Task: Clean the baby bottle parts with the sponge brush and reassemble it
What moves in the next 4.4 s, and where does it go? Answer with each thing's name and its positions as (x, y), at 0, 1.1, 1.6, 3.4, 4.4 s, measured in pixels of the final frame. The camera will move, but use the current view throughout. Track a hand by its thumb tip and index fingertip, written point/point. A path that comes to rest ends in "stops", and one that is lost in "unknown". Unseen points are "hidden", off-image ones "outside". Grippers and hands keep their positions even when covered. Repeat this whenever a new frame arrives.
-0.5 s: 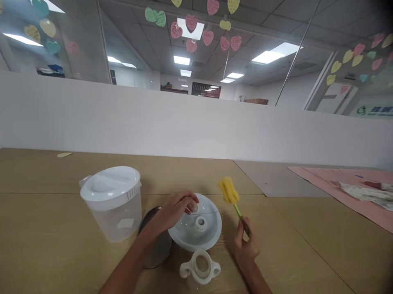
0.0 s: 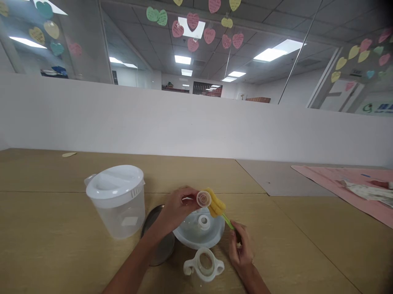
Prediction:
yellow sponge brush with green handle: (223, 216) (216, 224) (219, 219) (221, 206) (224, 216)
silicone nipple with weighted straw: (203, 198) (194, 185) (182, 204) hidden hidden
clear bottle cap: hidden (192, 228) (192, 228) (190, 199) (206, 207)
left hand: (207, 203)/(205, 201) (193, 185)/(199, 185) (177, 202)/(179, 204) (188, 205)/(192, 193) (206, 219)/(207, 196)
right hand: (232, 236)/(231, 225) (230, 238)/(226, 228) (230, 235)/(229, 227) (233, 219)/(235, 214) (241, 217)/(237, 220)

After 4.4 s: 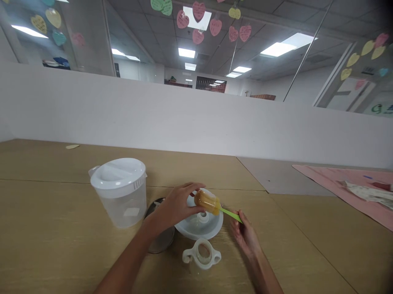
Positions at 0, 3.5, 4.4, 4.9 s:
clear bottle cap: (206, 200) (200, 194) (188, 196) hidden
left hand: (205, 211)/(206, 190) (198, 200)/(196, 196) (176, 199)/(185, 195) unknown

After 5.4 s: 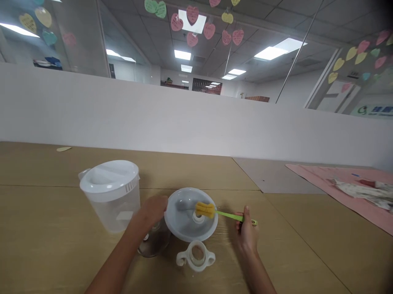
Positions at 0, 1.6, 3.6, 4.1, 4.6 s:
yellow sponge brush with green handle: (223, 214) (222, 210) (227, 207) stops
white screw collar ring: (198, 217) (199, 202) hidden (153, 228) (153, 228)
left hand: (166, 210)/(168, 214) (197, 210)/(204, 196) (170, 221)/(168, 220) unknown
right hand: (246, 206)/(237, 215) (241, 207)/(235, 213) (238, 208)/(239, 219) stops

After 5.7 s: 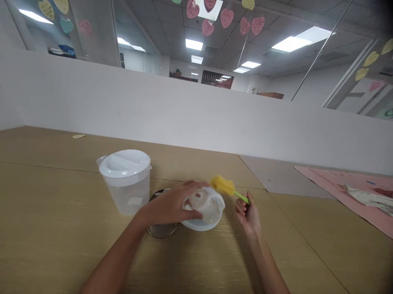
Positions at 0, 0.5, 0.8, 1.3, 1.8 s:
yellow sponge brush with green handle: (233, 192) (228, 180) (216, 184) (229, 182) (226, 184)
clear baby bottle with white handles: (203, 204) (179, 180) (187, 183) (183, 183) (209, 204)
left hand: (203, 217)/(210, 187) (188, 186)/(188, 169) (192, 188)/(197, 175) (183, 185)/(192, 175) (215, 216)/(212, 180)
right hand: (247, 191)/(247, 199) (254, 168)/(246, 179) (228, 172)/(222, 186) (250, 169)/(243, 178) (229, 180)/(228, 183)

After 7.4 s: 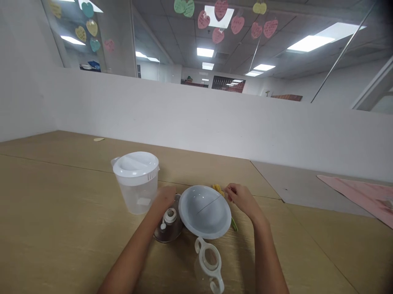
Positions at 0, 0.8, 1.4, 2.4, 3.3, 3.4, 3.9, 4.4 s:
silicone nipple with weighted straw: (163, 221) (204, 190) (209, 189) (220, 190) (200, 174) (199, 173) (199, 178) (203, 185)
thin wire straw brush: (212, 202) (251, 197) (253, 209) (222, 188) (216, 195) (215, 195) (214, 196) (198, 212)
right hand: (225, 187)/(228, 197) (316, 227)/(284, 218) (327, 253)/(301, 249) (260, 185)/(249, 191) unknown

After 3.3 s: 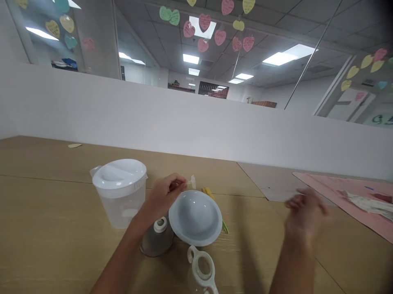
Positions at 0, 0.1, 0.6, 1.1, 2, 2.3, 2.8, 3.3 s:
silicone nipple with weighted straw: (192, 182) (190, 181) (191, 186) (195, 193) (204, 218) (194, 227) (203, 214) (200, 236)
white screw collar ring: (160, 225) (160, 225) (160, 225) (160, 225) (160, 225) (160, 225) (162, 218) (176, 207)
thin wire straw brush: (208, 202) (208, 202) (206, 203) (191, 224) stops
left hand: (186, 184)/(186, 186) (185, 182)/(185, 185) (185, 188)/(186, 189) (194, 193)/(192, 199) (164, 213)/(163, 212) (162, 221)/(163, 216) (160, 212)/(162, 212) (174, 195)/(168, 208)

